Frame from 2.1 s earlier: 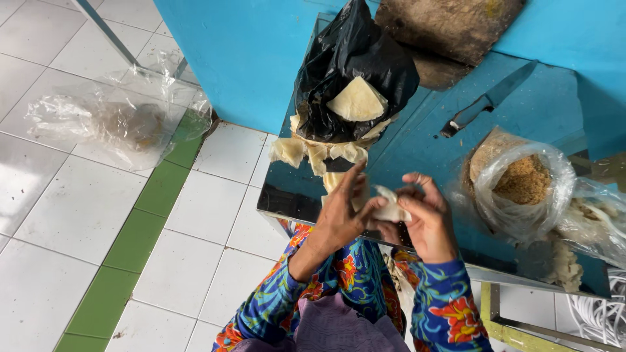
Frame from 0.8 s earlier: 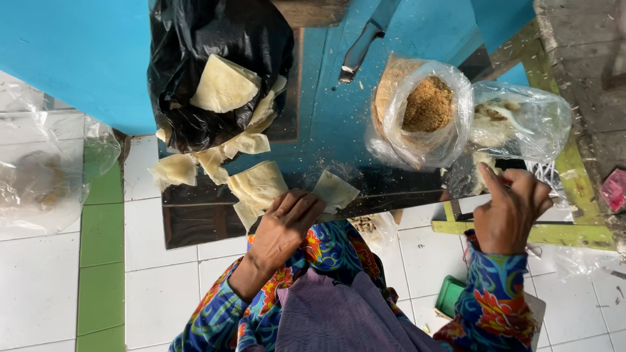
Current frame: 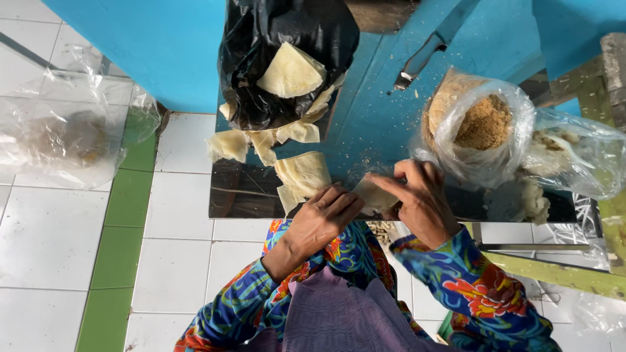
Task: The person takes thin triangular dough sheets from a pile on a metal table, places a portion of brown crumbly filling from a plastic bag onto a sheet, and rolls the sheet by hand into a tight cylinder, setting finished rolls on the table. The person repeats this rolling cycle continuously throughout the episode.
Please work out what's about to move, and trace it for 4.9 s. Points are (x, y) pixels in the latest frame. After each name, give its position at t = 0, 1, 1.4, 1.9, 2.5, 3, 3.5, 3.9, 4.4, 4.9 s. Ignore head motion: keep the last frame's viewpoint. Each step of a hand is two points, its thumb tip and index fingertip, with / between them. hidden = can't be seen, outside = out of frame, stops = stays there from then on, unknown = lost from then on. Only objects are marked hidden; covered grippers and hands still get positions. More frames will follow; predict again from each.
thin triangular dough sheet: (373, 195) (375, 195) (374, 194) (368, 188) (375, 196) (375, 194) (371, 187) (372, 182) (374, 180) (377, 179)
left hand: (345, 218)/(358, 201) (345, 217)/(362, 201) (343, 218)/(360, 199) (346, 216)/(362, 198) (351, 220)/(366, 199) (355, 224)/(371, 200) (365, 211)/(373, 196) (362, 210)/(366, 193) (367, 197)/(366, 189) (367, 201)/(369, 186)
right hand: (394, 210)/(372, 178) (477, 131)/(476, 116) (477, 133)/(484, 106) (371, 202)/(366, 186) (401, 200)/(395, 176) (397, 202)/(397, 174) (380, 214)/(383, 179) (386, 199)/(380, 164) (379, 194)/(378, 153) (382, 196)/(383, 163)

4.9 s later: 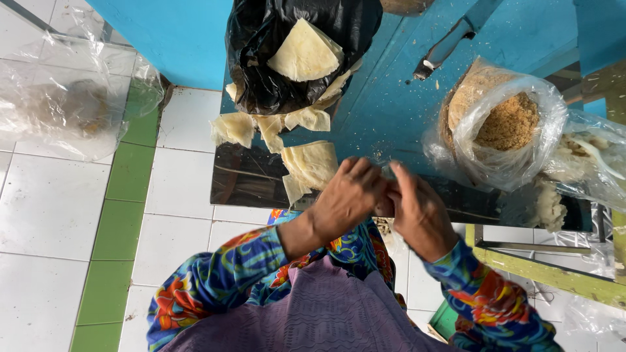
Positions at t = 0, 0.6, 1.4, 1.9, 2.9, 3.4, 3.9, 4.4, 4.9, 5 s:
thin triangular dough sheet: (387, 173) (386, 174) (384, 182) (397, 208) (419, 250) hidden hidden hidden hidden hidden
thin triangular dough sheet: hidden hidden hidden hidden hidden (318, 164) (381, 158) (386, 179) stops
left hand: (375, 195)/(378, 180) (369, 197)/(372, 181) (379, 197)/(384, 162) (384, 181)/(383, 140) (301, 167)/(306, 154) (304, 159)/(310, 152) (363, 150)/(367, 145) (339, 190)/(339, 172) (309, 169)/(311, 163) (295, 159)/(297, 152)
right hand: (391, 191)/(396, 158) (393, 192)/(397, 166) (399, 206)/(398, 169) (405, 186)/(405, 140) (421, 263)/(431, 229) (391, 232)/(397, 213) (391, 171)/(419, 112) (438, 184)/(469, 146) (545, 246)/(541, 216) (537, 243)/(539, 214)

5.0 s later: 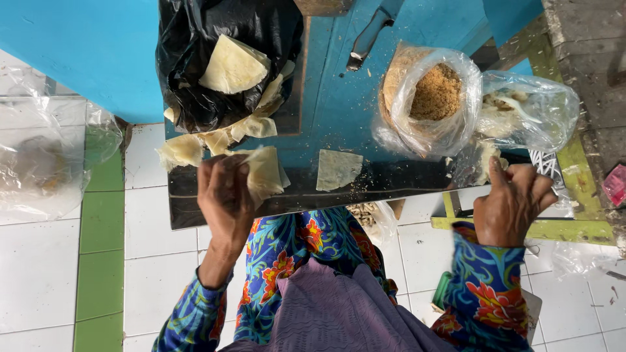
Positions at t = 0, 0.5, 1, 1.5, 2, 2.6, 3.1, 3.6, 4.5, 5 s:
thin triangular dough sheet: (338, 169) (338, 169) (329, 182) (318, 186) (325, 183) (325, 182) (316, 186) (323, 182) (320, 179) (312, 169)
small pile of dough sheets: (260, 171) (240, 173) stops
left hand: (246, 167)/(246, 160) (317, 203)/(321, 182) (306, 206)/(314, 190) (305, 200)/(299, 187) (312, 209)/(312, 194) (308, 201)/(311, 195) (308, 200)/(308, 194) (308, 202)/(312, 192) (311, 206)/(320, 188) (317, 195)/(321, 175)
right hand: (494, 199)/(488, 172) (485, 191)/(461, 175) (363, 177)/(325, 162) (348, 178)/(322, 167) (428, 120)/(419, 102) (426, 97)/(430, 74) (320, 184)/(317, 178) (352, 177)/(344, 157) (338, 187)/(334, 160) (327, 183)/(312, 148)

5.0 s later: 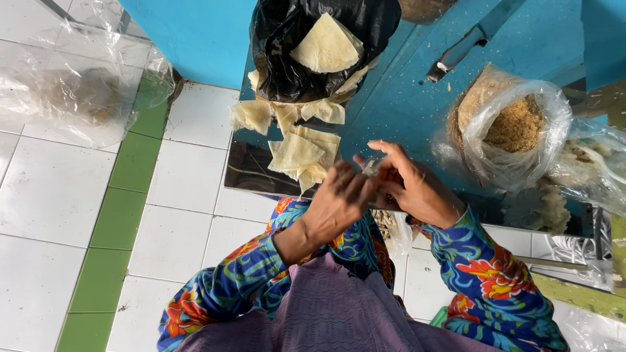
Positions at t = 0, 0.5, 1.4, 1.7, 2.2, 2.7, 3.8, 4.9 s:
thin triangular dough sheet: (370, 169) (371, 168) (372, 166) (373, 169) (369, 158) (385, 224) hidden hidden
thin triangular dough sheet: hidden hidden hidden hidden hidden hidden (383, 185) (449, 126)
small pile of dough sheets: (304, 154) (304, 154) (304, 154) (304, 154) (304, 154) (316, 154) (322, 154) (322, 154)
left hand: (364, 196)/(375, 177) (368, 183)/(367, 178) (358, 191)/(362, 172) (359, 195)/(362, 175) (365, 169)/(358, 144) (303, 155)/(300, 148) (375, 188)/(375, 158) (332, 154)/(334, 129)
right hand: (378, 187)/(374, 149) (379, 185)/(378, 147) (382, 180)/(382, 143) (385, 184)/(388, 151) (389, 183)/(384, 132) (393, 234)/(408, 195) (404, 191)/(438, 154) (462, 127)/(480, 95)

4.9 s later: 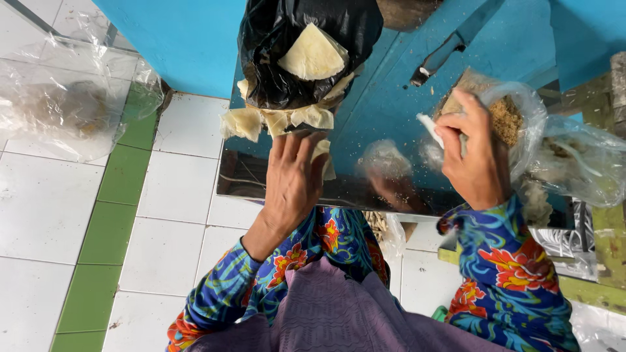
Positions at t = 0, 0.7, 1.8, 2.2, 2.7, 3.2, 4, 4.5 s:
thin triangular dough sheet: (432, 128) (383, 188) (376, 188) (377, 188) (380, 189) (380, 190) (368, 188) (379, 189)
left hand: (322, 158)/(323, 134) (362, 213)/(368, 196) (348, 214)/(364, 198) (348, 213)/(364, 199) (355, 212)/(363, 198) (357, 196)/(357, 190) stops
right hand: (445, 128)/(460, 97) (539, 232)/(530, 204) (399, 182)/(384, 157) (403, 190)/(384, 166) (481, 186)/(451, 173) (487, 137)/(482, 111) (376, 192)/(372, 183) (403, 194)/(407, 162)

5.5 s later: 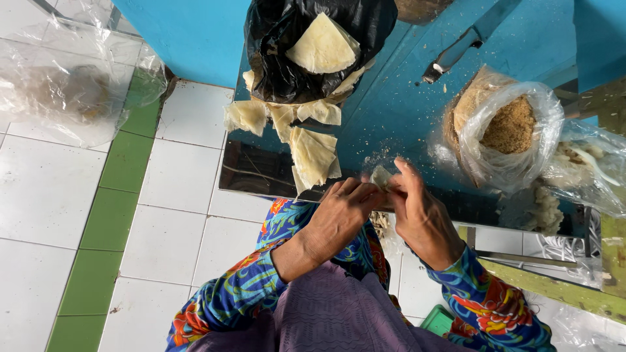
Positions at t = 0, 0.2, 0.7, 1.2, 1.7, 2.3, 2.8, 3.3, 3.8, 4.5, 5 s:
thin triangular dough sheet: (382, 181) (382, 181) (381, 176) (379, 173) (381, 173) hidden hidden (380, 166) (448, 180) (461, 184) (461, 184)
thin triangular dough sheet: hidden hidden hidden hidden hidden hidden hidden hidden hidden (374, 175) (378, 187)
left hand: (364, 211)/(381, 197) (366, 207)/(377, 194) (369, 201)/(376, 185) (372, 204)/(377, 184) (369, 196)/(374, 182) (367, 189)/(373, 174) (366, 198)/(366, 187) (336, 171)/(338, 148) (313, 150)/(310, 141) (351, 173)/(352, 151) (353, 213)/(365, 200)
right hand: (394, 196)/(402, 160) (397, 195)/(406, 165) (390, 193)/(387, 148) (397, 195)/(387, 165) (401, 189)/(400, 154) (394, 180)/(394, 141) (392, 189)/(394, 159) (406, 176)/(405, 128) (456, 185)/(472, 156) (407, 178)/(428, 133) (536, 252)/(533, 222)

